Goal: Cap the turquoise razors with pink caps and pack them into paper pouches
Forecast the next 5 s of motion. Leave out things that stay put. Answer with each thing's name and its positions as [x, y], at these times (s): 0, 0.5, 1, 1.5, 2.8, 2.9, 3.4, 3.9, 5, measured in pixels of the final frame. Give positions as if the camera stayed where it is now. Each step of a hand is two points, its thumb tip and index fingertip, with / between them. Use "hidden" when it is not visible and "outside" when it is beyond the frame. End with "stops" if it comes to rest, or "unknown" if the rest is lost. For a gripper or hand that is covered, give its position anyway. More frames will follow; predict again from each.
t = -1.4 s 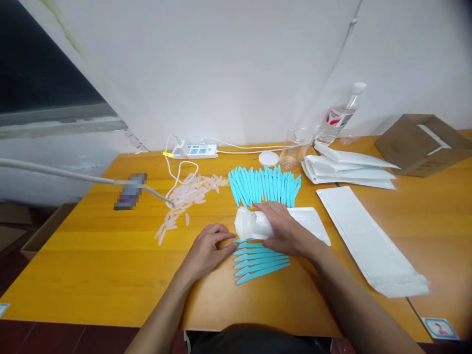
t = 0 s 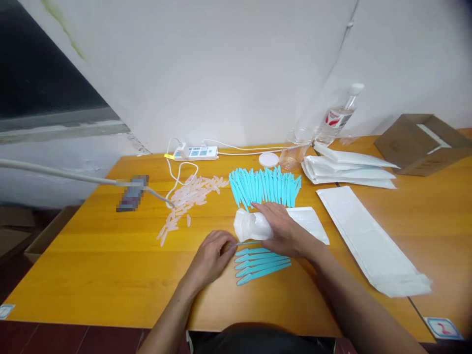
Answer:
turquoise razor: [254, 243] [248, 228] hidden hidden hidden hidden hidden hidden hidden
turquoise razor: [258, 251] [258, 251] [255, 248] [250, 228] hidden hidden hidden hidden hidden
turquoise razor: [262, 261] [262, 261] [262, 261] [262, 261] [262, 261] [261, 261] [216, 239] hidden hidden
turquoise razor: [263, 272] [263, 272] [263, 272] [263, 272] [263, 272] [263, 272] [263, 272] [263, 272] [269, 287]
left hand: [233, 246]/[234, 248] [233, 233]/[237, 232] [236, 251]/[238, 253] [234, 235]/[240, 232] [235, 257]/[240, 247] [238, 267]/[241, 260] [193, 249]/[194, 246] [244, 266]/[249, 256] [243, 286]/[248, 280]
right hand: [266, 237]/[251, 208] [265, 241]/[247, 210] [267, 241]/[250, 210] [263, 243]/[247, 210] stops

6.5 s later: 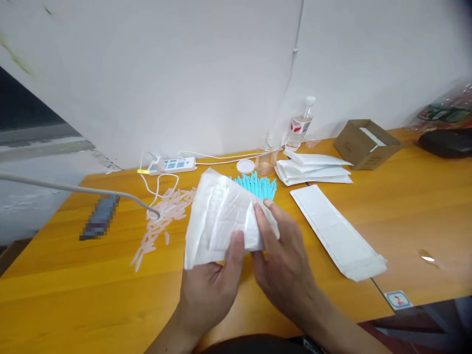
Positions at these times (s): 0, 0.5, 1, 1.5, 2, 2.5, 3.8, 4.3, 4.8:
white paper pouch: [229, 218] [305, 160] [309, 160] [314, 161] stops
turquoise razor: hidden hidden hidden hidden [222, 203] [222, 205] [226, 234] [227, 235] [228, 239]
translucent pink cap: hidden hidden hidden [215, 215] [201, 228] [203, 231] [199, 235] [203, 236] [209, 240]
left hand: [242, 236]/[244, 220] [260, 273]/[259, 243] [241, 264]/[244, 243] [218, 214]/[216, 220] [210, 226]/[210, 232] [212, 229]/[213, 234] [196, 241]/[201, 237] [200, 242]/[206, 237] [211, 244]/[217, 239]
right hand: [256, 243]/[258, 205] [319, 165]/[317, 152] [321, 171]/[326, 150] [226, 218]/[230, 215] [229, 212]/[231, 216] [227, 212]/[229, 211] [244, 241]/[233, 240] [248, 243]/[237, 239] [247, 245]/[237, 242]

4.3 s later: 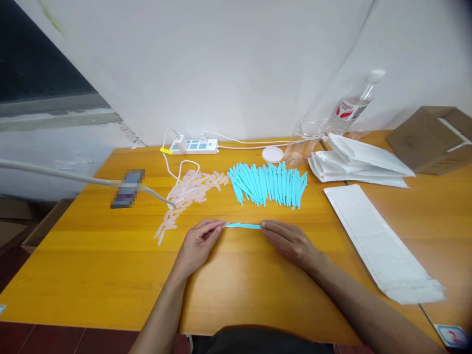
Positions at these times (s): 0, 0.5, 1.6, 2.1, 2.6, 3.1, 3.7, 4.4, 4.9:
turquoise razor: [248, 226] [249, 230] [260, 243] [260, 243] [260, 243] [260, 243] [267, 247] [260, 254] [260, 254]
turquoise razor: hidden hidden [243, 187] [257, 222] [257, 217] [255, 230] [267, 242] [259, 249] [259, 249]
turquoise razor: hidden hidden hidden hidden hidden hidden [257, 183] [269, 192] [251, 220]
translucent pink cap: [226, 224] [233, 231] [239, 248] stops
translucent pink cap: hidden hidden [201, 200] [216, 208] [234, 216] [241, 231] [240, 239] [238, 250] [238, 250]
left hand: [220, 229]/[226, 224] [232, 233]/[238, 228] [198, 206]/[202, 202] [210, 213]/[214, 214] [230, 215]/[229, 216] [244, 229]/[244, 233] [257, 252]/[270, 240] [210, 219]/[214, 207] [205, 204]/[207, 203]
right hand: [271, 238]/[260, 232] [271, 240]/[260, 236] [250, 194]/[249, 197] [264, 223]/[267, 226] [265, 217]/[268, 223] [262, 226]/[263, 233] [255, 184]/[258, 183] [267, 195]/[266, 194] [255, 223]/[251, 223]

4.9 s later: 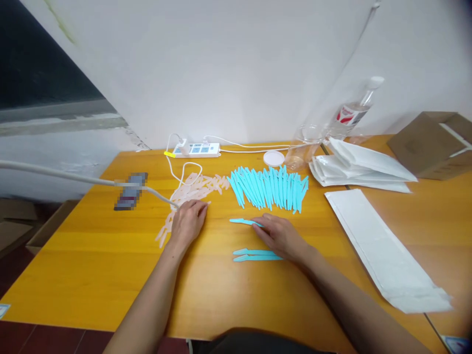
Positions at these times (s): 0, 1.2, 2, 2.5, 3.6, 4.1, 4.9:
turquoise razor: [260, 258] [260, 258] [270, 259] [262, 260] [262, 260] [262, 260] [266, 260]
turquoise razor: [260, 253] [260, 253] [271, 255] [261, 255] [261, 255] [261, 255] [269, 257]
turquoise razor: [252, 223] [254, 225] [270, 252] [260, 250] [260, 250] [260, 250] [269, 253]
turquoise razor: hidden hidden [264, 188] [272, 187] [260, 224] [259, 222] [266, 244]
translucent pink cap: [207, 204] [240, 224] [238, 244] [237, 259] stops
translucent pink cap: hidden hidden hidden [210, 195] [232, 221] [238, 224] [238, 240]
left hand: [207, 207]/[209, 206] [238, 223]/[235, 221] [262, 266]/[276, 252] [210, 203]/[217, 197] [233, 223]/[235, 223] [233, 223]/[234, 224] [259, 269]/[272, 248]
right hand: [256, 226]/[252, 227] [258, 229]/[252, 224] [263, 190]/[265, 190] [275, 192]/[277, 198] [268, 223]/[273, 230] [268, 221]/[275, 230] [272, 212]/[274, 219]

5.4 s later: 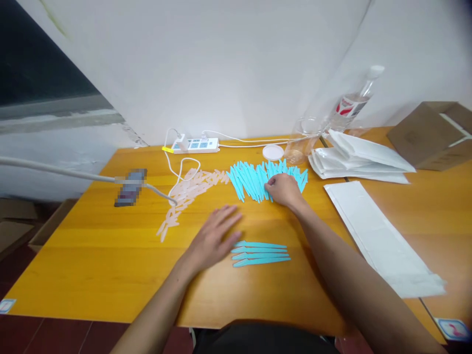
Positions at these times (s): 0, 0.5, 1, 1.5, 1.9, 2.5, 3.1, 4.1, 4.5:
turquoise razor: [265, 181] [265, 182] [260, 215] [259, 215] [258, 212] [255, 230] [257, 239] stops
turquoise razor: hidden hidden hidden hidden hidden hidden [261, 183] [260, 216] [260, 215]
translucent pink cap: hidden [220, 177] [223, 197] [224, 209] [233, 212] [241, 228] [236, 240] stops
translucent pink cap: hidden hidden hidden hidden hidden hidden hidden [209, 208] [232, 215]
left hand: [238, 236]/[244, 216] [224, 182]/[225, 185] [219, 203]/[224, 195] [226, 207]/[226, 206] [231, 210]/[227, 212] [246, 229]/[242, 232] [233, 231]/[237, 223] [207, 211]/[209, 210] [231, 218]/[235, 216]
right hand: [268, 185]/[268, 188] [269, 184]/[269, 187] [267, 219]/[266, 215] [266, 217]/[265, 216] [268, 212]/[267, 215] [260, 230]/[260, 233] [260, 190]/[263, 191] [266, 215]/[271, 222] [267, 215]/[270, 221]

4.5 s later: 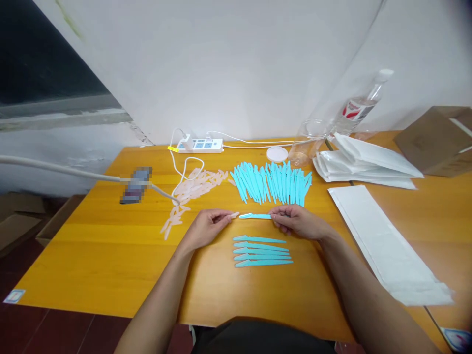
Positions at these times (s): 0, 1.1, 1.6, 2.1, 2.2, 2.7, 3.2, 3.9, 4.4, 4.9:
turquoise razor: [263, 216] [259, 234] [266, 236] [259, 239] stops
turquoise razor: hidden hidden [268, 182] [266, 180] [271, 196] [264, 215] [261, 215] [260, 235] stops
turquoise razor: hidden hidden hidden hidden hidden hidden hidden hidden [265, 184] [272, 198]
translucent pink cap: [235, 215] [240, 232] [239, 235] stops
translucent pink cap: hidden hidden hidden [184, 208] [185, 208] [226, 208] [246, 212] [241, 230] [239, 234] [239, 234]
left hand: [234, 218]/[237, 217] [242, 227]/[245, 228] [264, 267]/[276, 246] [183, 213]/[186, 206] [182, 212]/[186, 208] [232, 208]/[231, 210] [244, 212]/[245, 212] [252, 240]/[258, 221] [233, 247]/[240, 227] [185, 226]/[187, 224]

